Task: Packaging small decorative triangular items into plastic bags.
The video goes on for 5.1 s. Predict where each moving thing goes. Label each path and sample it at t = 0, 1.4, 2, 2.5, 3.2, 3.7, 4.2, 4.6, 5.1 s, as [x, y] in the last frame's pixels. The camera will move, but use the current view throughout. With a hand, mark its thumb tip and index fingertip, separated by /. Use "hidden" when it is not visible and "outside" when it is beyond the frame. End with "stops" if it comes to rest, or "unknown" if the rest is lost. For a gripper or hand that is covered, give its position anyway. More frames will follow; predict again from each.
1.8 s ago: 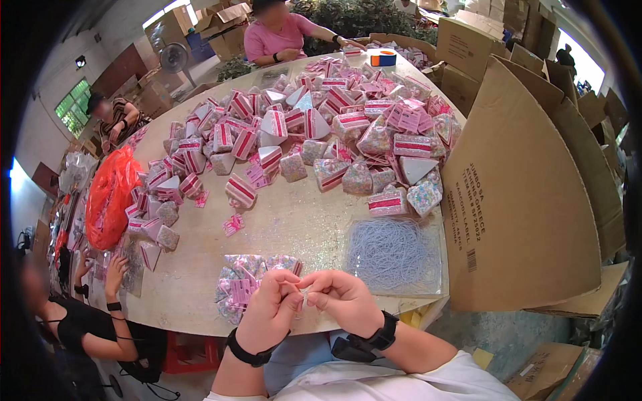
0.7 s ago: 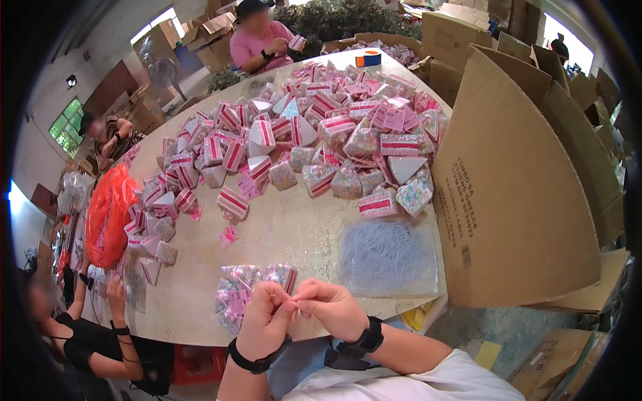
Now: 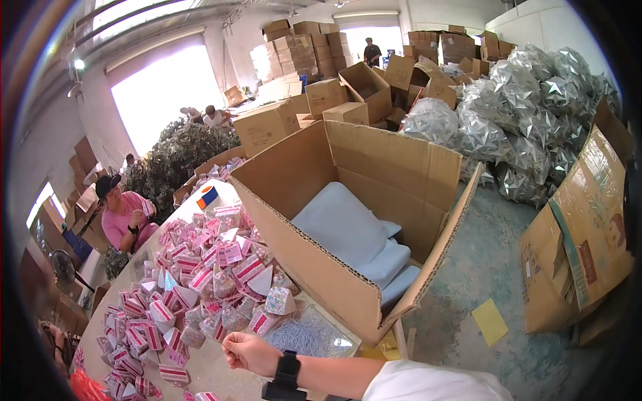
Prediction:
tied bunch of cake-slice ornaments: hidden hidden hidden hidden [186, 395] outside outside [168, 290] [218, 262]
left hand: outside outside outside outside [131, 383]/[136, 395] [132, 400]/outside outside outside outside
right hand: [223, 340]/[223, 346] outside outside outside outside outside outside/[194, 397] [131, 217]/[144, 217] [189, 287]/[193, 284]

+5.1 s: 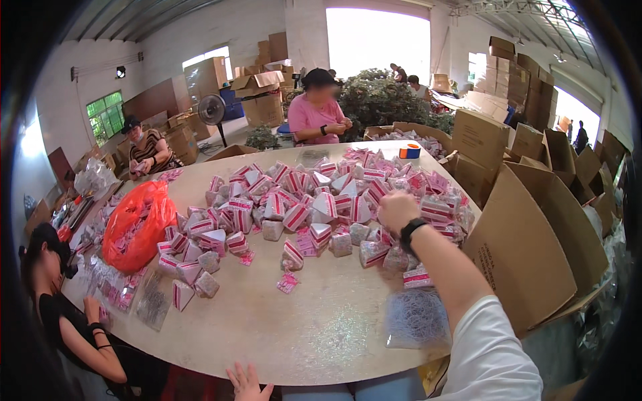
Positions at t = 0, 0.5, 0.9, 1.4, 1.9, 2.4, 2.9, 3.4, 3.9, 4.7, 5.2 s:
bunch of tagged cake-slice ornaments: hidden hidden hidden hidden [326, 299] [313, 324] [319, 300] [308, 316] [283, 358] [271, 358] [275, 387]
pink and white cake-slice ornament: hidden hidden hidden hidden [244, 293] [244, 293] [247, 310] [211, 315] hidden hidden hidden
pink and white cake-slice ornament: [292, 257] [292, 257] [292, 257] [287, 265] [248, 303] stops
left hand: [272, 386]/[249, 366] [278, 384]/[253, 363] [282, 385]/[255, 364] [284, 386]/[259, 365] [271, 382]/[251, 367] [301, 355]/[303, 336] [306, 353]/[298, 341] [292, 337]/[279, 328] [262, 331]/[269, 316] [285, 358]/[279, 337] [272, 383]/[279, 383]
right hand: [385, 207]/[388, 208] [307, 253]/[303, 243] [309, 248]/[302, 232] [310, 260]/[309, 256] [306, 342]/[309, 338] [328, 330]/[322, 320] [325, 282]/[320, 274] [325, 290]/[321, 284] [283, 338]/[282, 330] [281, 349]/[276, 339] [284, 355]/[281, 339]

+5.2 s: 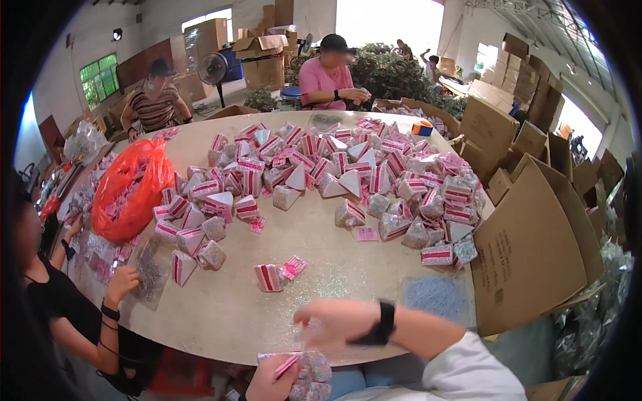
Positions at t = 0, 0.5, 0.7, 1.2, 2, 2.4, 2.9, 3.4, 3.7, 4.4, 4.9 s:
bunch of tagged cake-slice ornaments: [301, 373] [258, 391] [261, 391] [259, 393] [294, 394] [261, 362] [277, 384] [288, 388] [282, 387] [284, 369] [218, 335]
pink and white cake-slice ornament: [349, 214] [345, 212] [338, 217] [319, 239] hidden hidden hidden hidden hidden hidden hidden
left hand: [297, 369]/[304, 368] [238, 384]/[247, 383] [241, 383]/[248, 382] [243, 385]/[250, 381] [260, 359]/[274, 345] [245, 370]/[253, 337] [249, 351]/[265, 332] [267, 371]/[286, 342] [296, 373]/[290, 340] [282, 352]/[280, 346] [197, 321]/[209, 320]
right hand: [310, 336]/[304, 318] [354, 234]/[357, 234] [314, 250]/[315, 244] [301, 275]/[303, 269] [274, 390]/[254, 382] [292, 377]/[274, 367] [285, 399]/[275, 383] [268, 362]/[271, 347] [279, 363]/[276, 353] [301, 356]/[293, 350] [325, 377]/[321, 369]

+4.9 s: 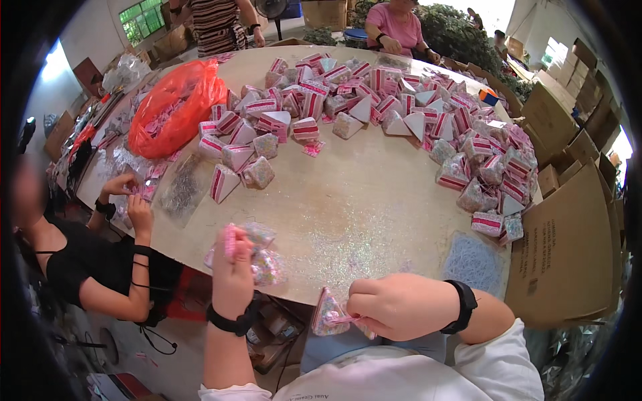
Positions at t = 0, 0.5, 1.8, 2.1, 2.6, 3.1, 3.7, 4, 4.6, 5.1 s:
bunch of tagged cake-slice ornaments: [253, 258] [297, 273] [231, 314] [206, 326] [202, 308] [213, 310] [224, 310] [233, 309] [244, 283] [306, 326]
pink and white cake-slice ornament: [305, 129] [305, 129] [305, 129] [305, 129] [309, 153] [324, 166] [318, 194] [270, 311] outside hidden
pink and white cake-slice ornament: [330, 314] [314, 346] hidden hidden hidden hidden hidden hidden hidden hidden
left hand: [233, 239]/[246, 240] [258, 238]/[280, 239] [198, 315]/[193, 294] [180, 340]/[179, 321] [195, 322]/[187, 309] [207, 315]/[196, 302] [213, 307]/[207, 297] [233, 305]/[225, 294] [241, 292]/[233, 253] [267, 309]/[282, 234]
right hand: [363, 324]/[361, 314] [358, 371]/[347, 358] [339, 196]/[343, 192] [313, 170]/[316, 160] [329, 193]/[330, 181] [339, 199]/[339, 191] [328, 198]/[324, 201] [325, 260]/[319, 257] [312, 318]/[291, 310] [291, 257]/[281, 235]

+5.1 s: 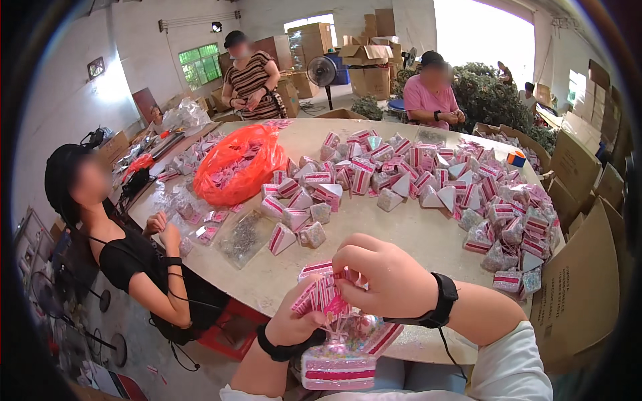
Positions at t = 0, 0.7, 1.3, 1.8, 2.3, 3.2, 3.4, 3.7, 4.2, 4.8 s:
bunch of tagged cake-slice ornaments: [343, 336] [351, 333] [361, 341] [367, 349] [371, 352] [366, 366] [367, 371] [371, 371] [371, 376] [385, 363]
left hand: [320, 318]/[334, 276] [325, 308]/[349, 289] [335, 317]/[363, 295] [338, 326]/[370, 313] [333, 324]/[374, 308] [388, 357]/[389, 332] [377, 357]/[385, 336] [382, 354]/[390, 335] [388, 354]/[394, 337] [385, 341]/[397, 324]
right hand: [341, 286]/[337, 271] [363, 304]/[365, 288] [366, 309]/[372, 294] [364, 323]/[365, 304] [370, 333]/[373, 316] [385, 339]/[385, 322] [379, 343]/[379, 325] [385, 342]/[387, 324] [393, 345]/[384, 325] [393, 329]/[386, 305]

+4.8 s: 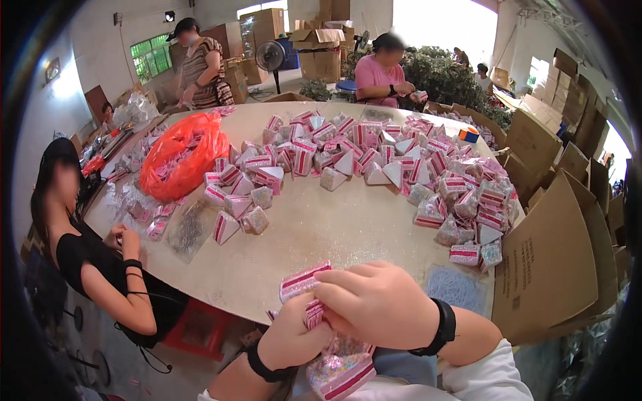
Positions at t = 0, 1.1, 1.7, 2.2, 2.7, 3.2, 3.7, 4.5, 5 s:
bunch of tagged cake-slice ornaments: [333, 351] [335, 347] [333, 350] [336, 348] [333, 349] [337, 353] [333, 361] [345, 328] [313, 334]
left hand: [331, 326]/[341, 308] [346, 329]/[337, 291] [347, 332]/[339, 292] [341, 332]/[333, 295] [305, 356]/[337, 300] [333, 340]/[345, 313] [348, 341]/[351, 323] [323, 323]/[326, 325] [288, 328]/[292, 325]
right hand: [336, 313]/[323, 288] [339, 320]/[331, 296] [338, 318]/[331, 296] [339, 322]/[330, 299] [341, 328]/[334, 308] [344, 328]/[342, 313] [348, 334]/[341, 314] [433, 296]/[432, 286] [423, 279]/[429, 282]

